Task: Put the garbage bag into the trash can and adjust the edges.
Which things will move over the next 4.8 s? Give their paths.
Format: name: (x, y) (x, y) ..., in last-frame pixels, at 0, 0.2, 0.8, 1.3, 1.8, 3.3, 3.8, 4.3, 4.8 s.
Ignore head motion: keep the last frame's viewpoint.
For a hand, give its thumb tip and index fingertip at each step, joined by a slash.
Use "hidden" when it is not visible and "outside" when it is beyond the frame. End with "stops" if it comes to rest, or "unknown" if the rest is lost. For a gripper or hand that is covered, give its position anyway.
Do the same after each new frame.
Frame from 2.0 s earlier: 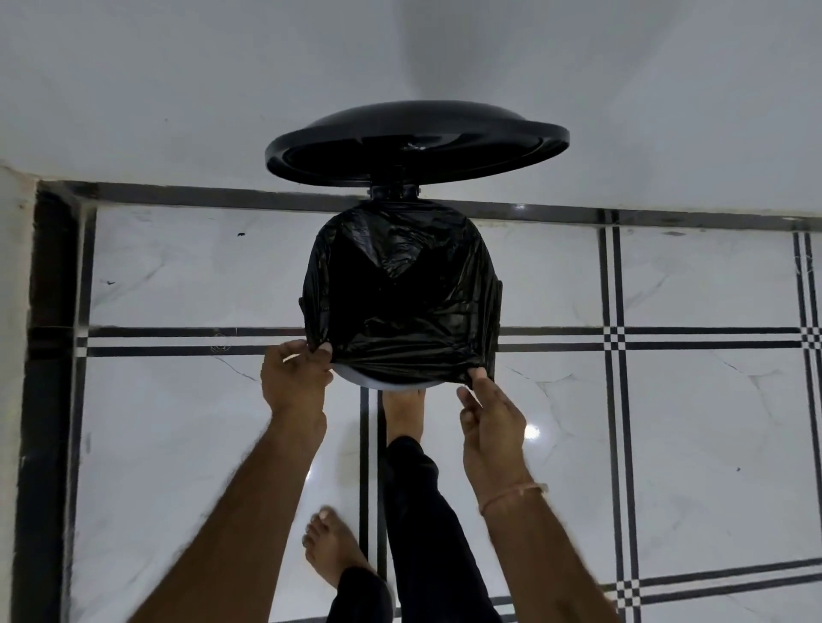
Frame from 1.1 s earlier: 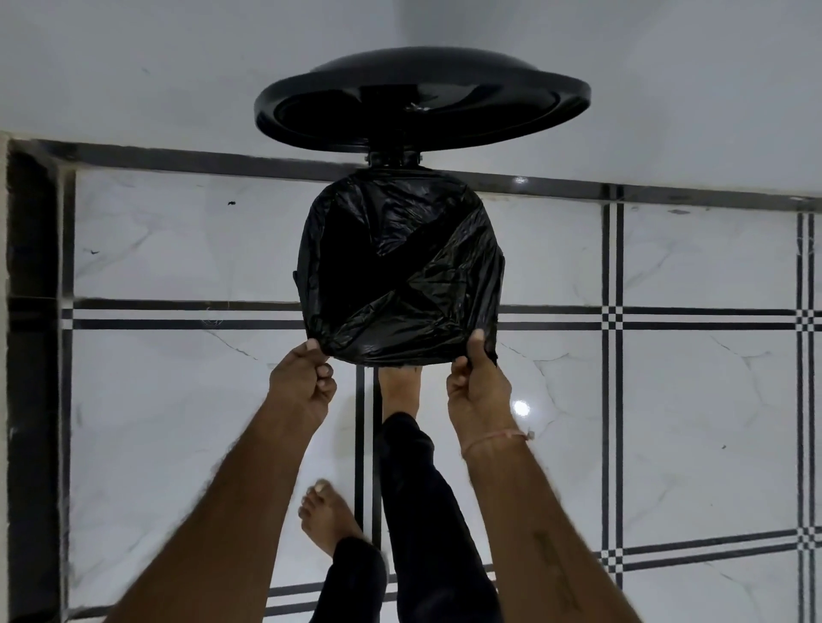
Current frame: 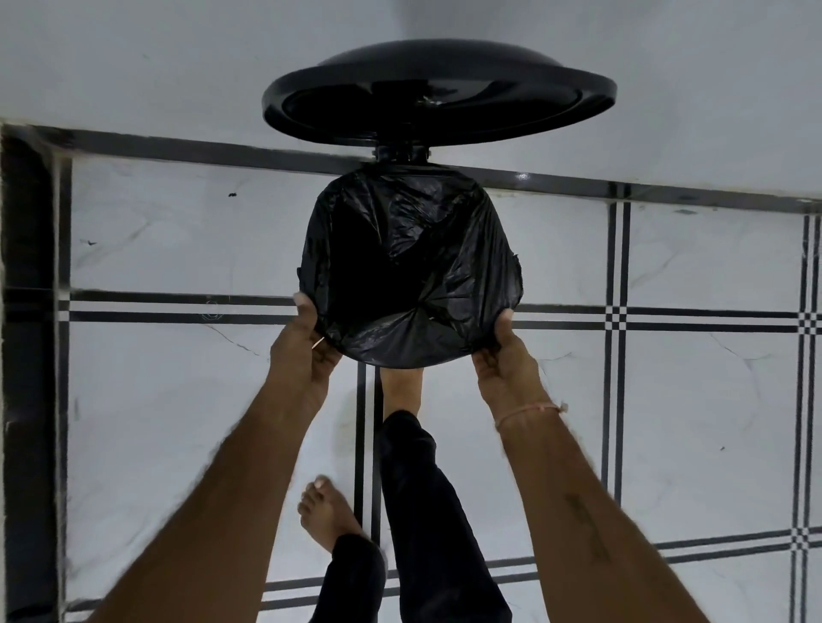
left hand: (310, 295)/(330, 300) (316, 287)/(324, 293) (305, 278)/(318, 288) (312, 280)/(320, 290) (304, 268)/(322, 282) (300, 267)/(326, 281) (301, 274)/(313, 294) (312, 195)/(321, 219) (349, 167)/(345, 183)
right hand: (504, 310)/(484, 315) (501, 303)/(492, 305) (499, 294)/(495, 285) (501, 294)/(496, 292) (511, 263)/(491, 280) (402, 305)/(406, 303) (422, 220)/(422, 197) (459, 169)/(455, 171) (453, 165)/(452, 179)

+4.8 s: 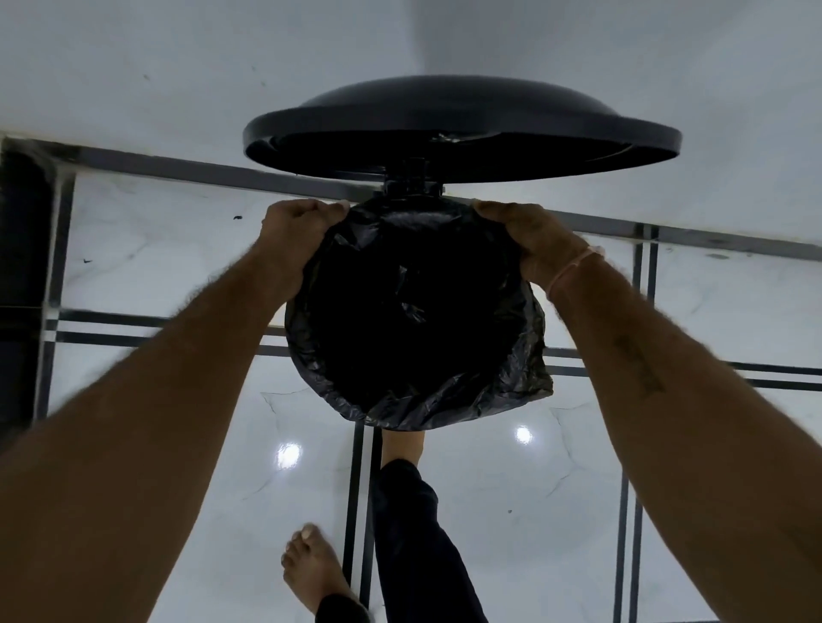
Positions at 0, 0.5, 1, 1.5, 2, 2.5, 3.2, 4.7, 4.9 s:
left hand: (353, 206)/(348, 223) (348, 200)/(349, 236) (333, 203)/(344, 229) (328, 222)/(341, 237) (305, 241)/(331, 254) (291, 257)/(318, 277) (291, 287)/(323, 297) (311, 379)/(331, 372) (312, 378)/(335, 370)
right hand: (467, 207)/(466, 222) (492, 211)/(485, 235) (496, 227)/(489, 247) (503, 239)/(487, 257) (515, 261)/(495, 276) (515, 268)/(497, 285) (521, 275)/(488, 292) (524, 365)/(503, 351) (504, 375)/(491, 371)

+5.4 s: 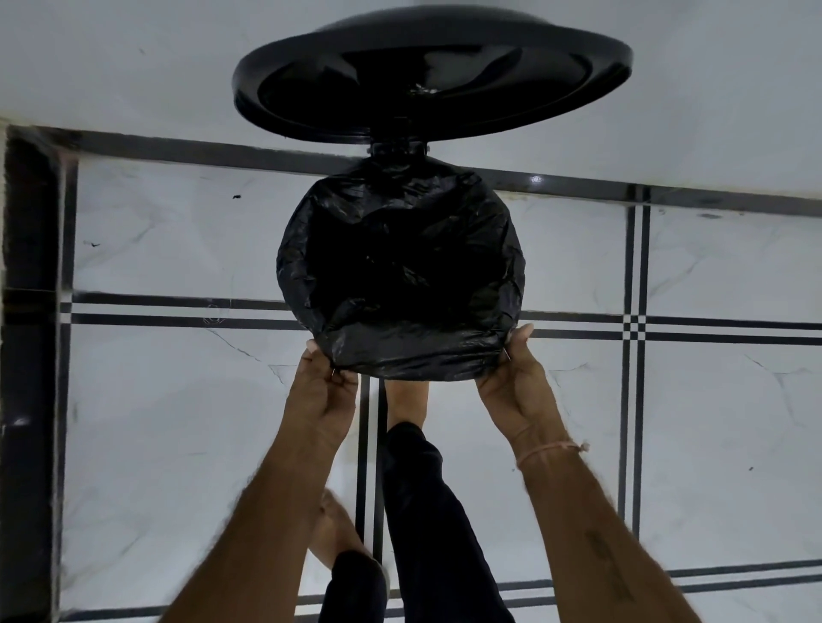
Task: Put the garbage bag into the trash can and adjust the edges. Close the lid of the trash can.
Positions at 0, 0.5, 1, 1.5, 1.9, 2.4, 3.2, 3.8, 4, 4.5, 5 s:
black garbage bag: (401, 270) (402, 266) (406, 262) (407, 262) (408, 262) (402, 261) (403, 261) (402, 259) (402, 262) (418, 275) (418, 275)
round black trash can lid: (433, 73) (433, 73) (433, 73) (433, 73) (433, 73) (433, 73) (433, 73) (433, 73) (433, 73) (433, 73) (430, 120)
left hand: (326, 340)/(332, 335) (329, 338)/(346, 339) (329, 349)/(348, 340) (358, 351)/(371, 345) (342, 352)/(351, 338) (316, 303)/(330, 303) (308, 291)/(326, 289) (302, 286)/(315, 298) (300, 291)/(317, 300) (233, 185)/(270, 208) (329, 94)/(312, 112)
right hand: (522, 328)/(487, 317) (491, 341)/(487, 344) (495, 345)/(485, 328) (482, 341)/(475, 337) (505, 335)/(495, 328) (507, 313)/(492, 309) (513, 292)/(492, 297) (509, 267)/(498, 280) (514, 276)/(499, 286) (612, 130)/(588, 147) (537, 86)/(525, 126)

